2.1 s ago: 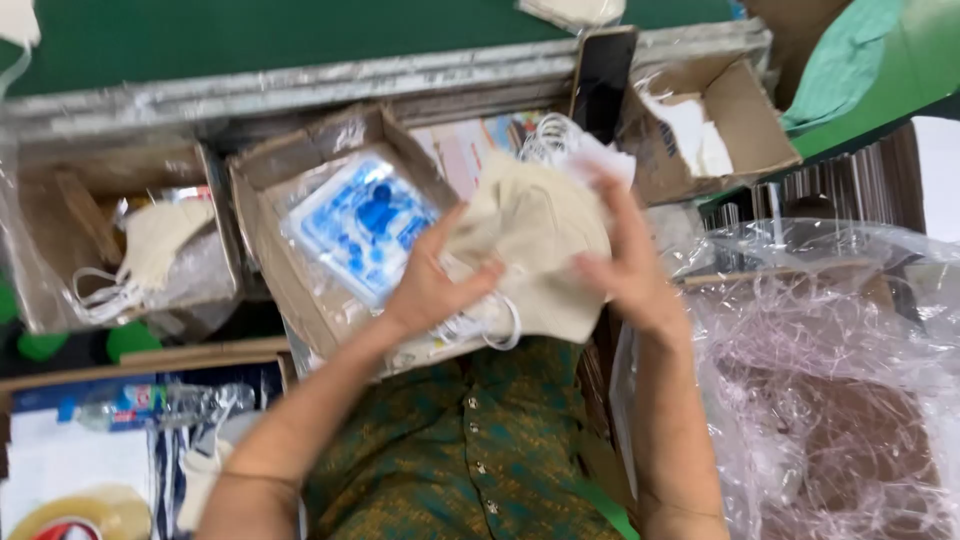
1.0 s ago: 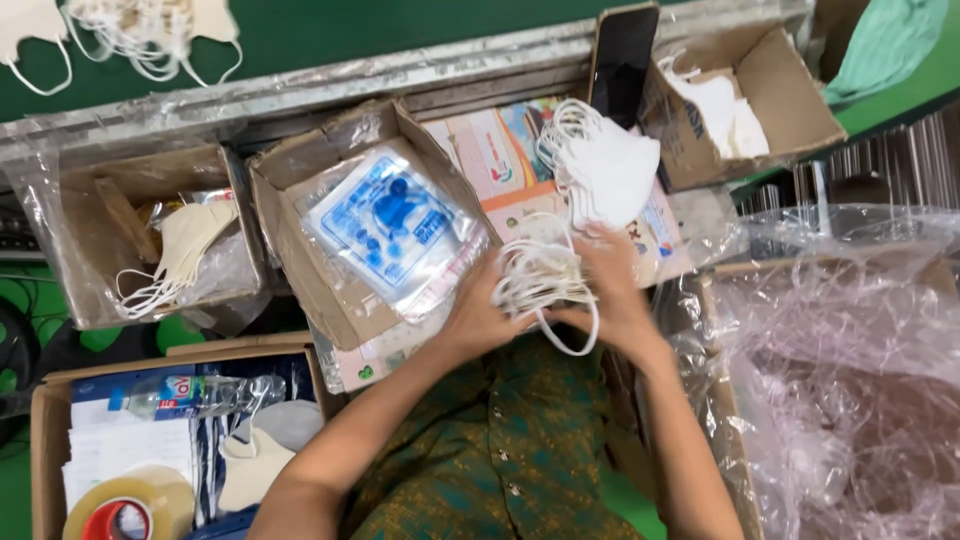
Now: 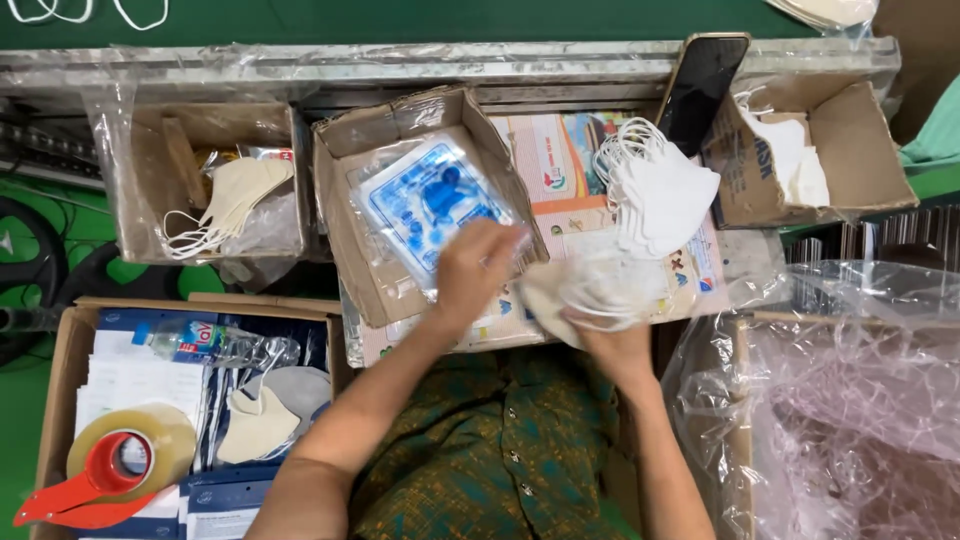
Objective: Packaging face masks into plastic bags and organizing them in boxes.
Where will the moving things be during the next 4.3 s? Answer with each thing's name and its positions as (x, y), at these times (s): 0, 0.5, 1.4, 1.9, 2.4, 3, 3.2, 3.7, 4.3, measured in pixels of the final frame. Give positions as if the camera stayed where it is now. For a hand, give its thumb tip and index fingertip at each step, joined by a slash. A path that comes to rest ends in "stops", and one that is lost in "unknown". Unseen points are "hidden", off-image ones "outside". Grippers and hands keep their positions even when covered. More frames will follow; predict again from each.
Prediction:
stack of cream face masks: (585, 297) (581, 286) (561, 262) (598, 258) (600, 276) (591, 324) (590, 343) (580, 330) (595, 337)
clear printed plastic bag: (435, 210) (450, 203) (559, 292) (590, 269) (602, 288) (617, 314) (611, 327) (596, 317) (603, 320)
left hand: (516, 241)/(521, 232) (489, 208)/(488, 205) (550, 271)/(560, 189) (585, 313)/(599, 185) (601, 320)/(620, 273) (597, 324)/(628, 255) (606, 335)/(634, 251) (591, 322)/(596, 230) (607, 323)/(625, 239)
right hand: (564, 320)/(567, 291) (562, 310)/(594, 263) (586, 258)/(604, 237) (637, 319)/(653, 303) (612, 315)/(627, 288) (701, 283)/(715, 262) (657, 286)/(672, 269) (955, 439)/(948, 436) (682, 333)/(676, 294)

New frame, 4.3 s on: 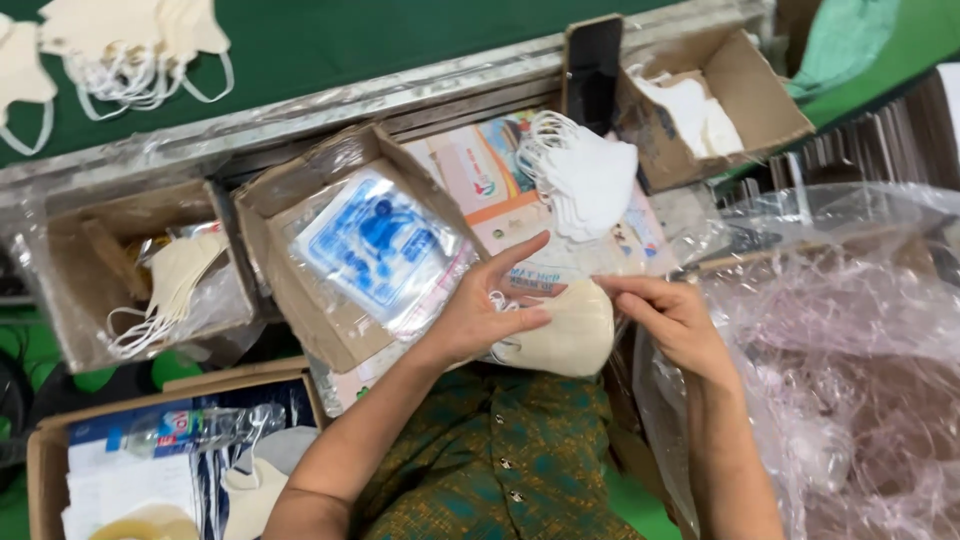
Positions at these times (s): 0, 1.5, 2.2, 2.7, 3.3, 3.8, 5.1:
stack of cream face masks: (558, 330) outside outside outside hidden hidden hidden
clear printed plastic bag: (552, 312) outside outside outside hidden hidden hidden
stack of cream face masks: (138, 37) outside (666, 240) (535, 287) (554, 310) (538, 343) (457, 318)
clear printed plastic bag: (378, 247) (378, 247) (378, 247) (378, 247) (378, 247) (378, 247) (492, 287)
left hand: (545, 315)/(544, 233) (222, 42)/outside (492, 292)/(481, 232) (525, 314)/(525, 288) (567, 352)/(533, 271) (546, 330)/(549, 291) (483, 285)/(455, 215)
right hand: (622, 307)/(610, 272) (524, 170)/(520, 152) (668, 250)/(688, 224) (589, 304)/(669, 238) (547, 326)/(549, 287) (531, 322)/(543, 269) (492, 295)/(493, 270)

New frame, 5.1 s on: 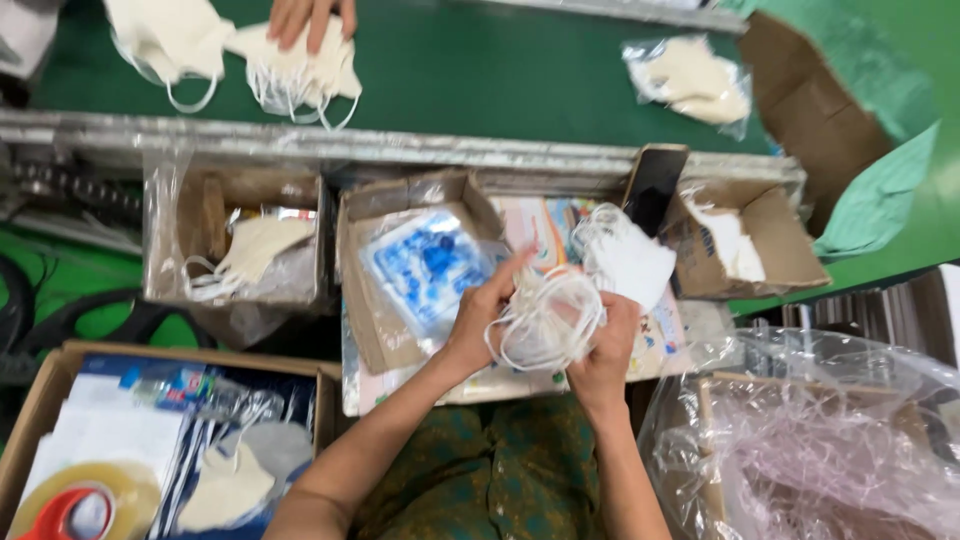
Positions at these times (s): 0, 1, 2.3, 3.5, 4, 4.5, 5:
stack of cream face masks: (547, 318) (559, 331) (566, 412) (575, 400) (561, 421) (533, 325) (618, 107)
clear printed plastic bag: (543, 322) (561, 334) (574, 389) (583, 376) (560, 408) (532, 313) (626, 109)
stack of cream face masks: hidden (217, 48) (217, 48) (217, 48) (217, 48) (217, 48) (288, 22)
left hand: (540, 316)/(533, 249) (576, 369)/(591, 332) (584, 373)/(605, 316) (597, 363)/(617, 320) (535, 332)/(564, 326) (505, 252)/(511, 221) (329, 71)/(282, 8)
right hand: (549, 325)/(559, 302) (573, 376)/(583, 361) (612, 329)/(616, 313) (663, 386)/(677, 346) (653, 392)/(637, 367) (585, 293)/(610, 295) (611, 227)/(646, 192)

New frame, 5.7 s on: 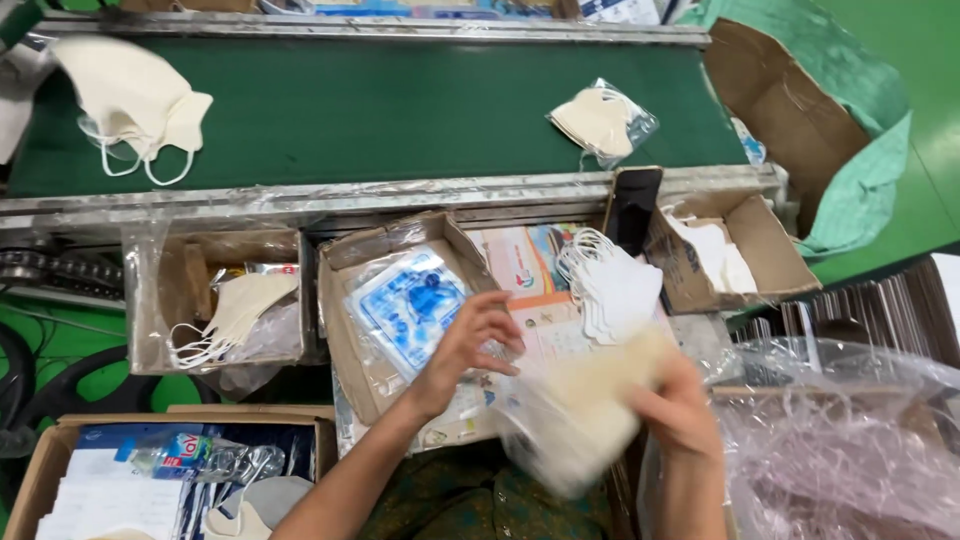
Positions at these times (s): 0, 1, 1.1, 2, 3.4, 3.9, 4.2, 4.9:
stack of cream face masks: (588, 408) (584, 388) (583, 396) (582, 384) (577, 379) (655, 415) (625, 419) (599, 468)
clear printed plastic bag: (413, 307) (413, 307) (413, 307) (430, 310) (555, 371) (602, 368) (579, 374) (576, 426)
left hand: (477, 334)/(506, 298) (570, 419)/(541, 351) (569, 414)/(549, 353) (496, 347)/(496, 334) (552, 372)/(554, 319) (573, 405)/(585, 317) (585, 422)/(590, 390) (570, 435)/(584, 412)
right hand: (601, 369)/(601, 327) (573, 412)/(584, 372) (577, 422)/(584, 379) (563, 416)/(573, 383) (577, 374)/(588, 359) (637, 411)/(644, 398) (599, 407)/(601, 386) (601, 426)/(604, 406)

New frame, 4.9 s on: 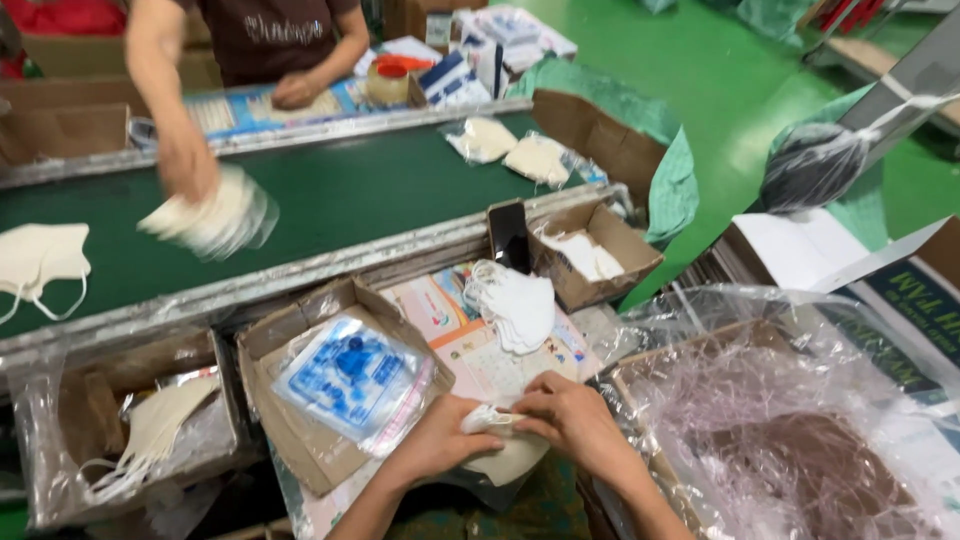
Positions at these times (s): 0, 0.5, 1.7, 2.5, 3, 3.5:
stack of cream face masks: (502, 442) (498, 448) (495, 397) (500, 433) (509, 464) (437, 406)
clear printed plastic bag: (502, 440) (498, 429) (491, 370) (493, 397) (494, 422) (422, 386)
left hand: (497, 447)/(506, 423) (499, 438)/(509, 405) (482, 409)/(471, 358) (479, 431)/(485, 389) (446, 425)/(460, 432) (393, 382)/(381, 347)
right hand: (517, 426)/(516, 408) (520, 444)/(512, 429) unknown

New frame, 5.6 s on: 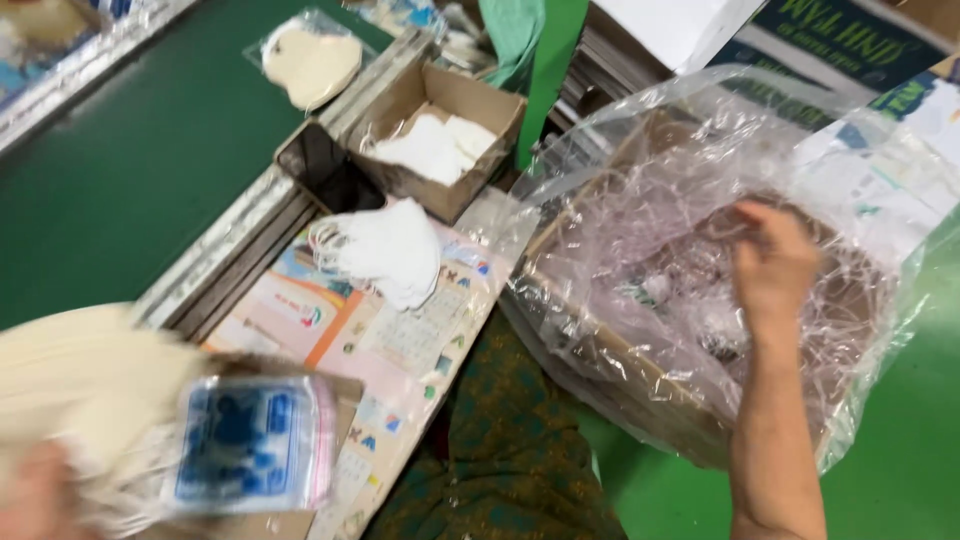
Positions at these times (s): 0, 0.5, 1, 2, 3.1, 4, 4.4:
stack of cream face masks: (93, 405) (395, 370) (442, 389) (406, 397) (417, 422) (451, 395) (455, 382)
left hand: (56, 502)/(56, 481) (387, 391)/(383, 359) (413, 399)/(393, 343) (429, 414)/(387, 379) (432, 419)/(422, 411) (278, 407)/(278, 412) (304, 406)/(297, 404)
right hand: (743, 228)/(731, 205) (698, 256)/(711, 238) (467, 379)/(453, 319) (438, 390)/(426, 358) (420, 398)/(409, 344) (464, 414)/(462, 378) (469, 397)/(470, 353)

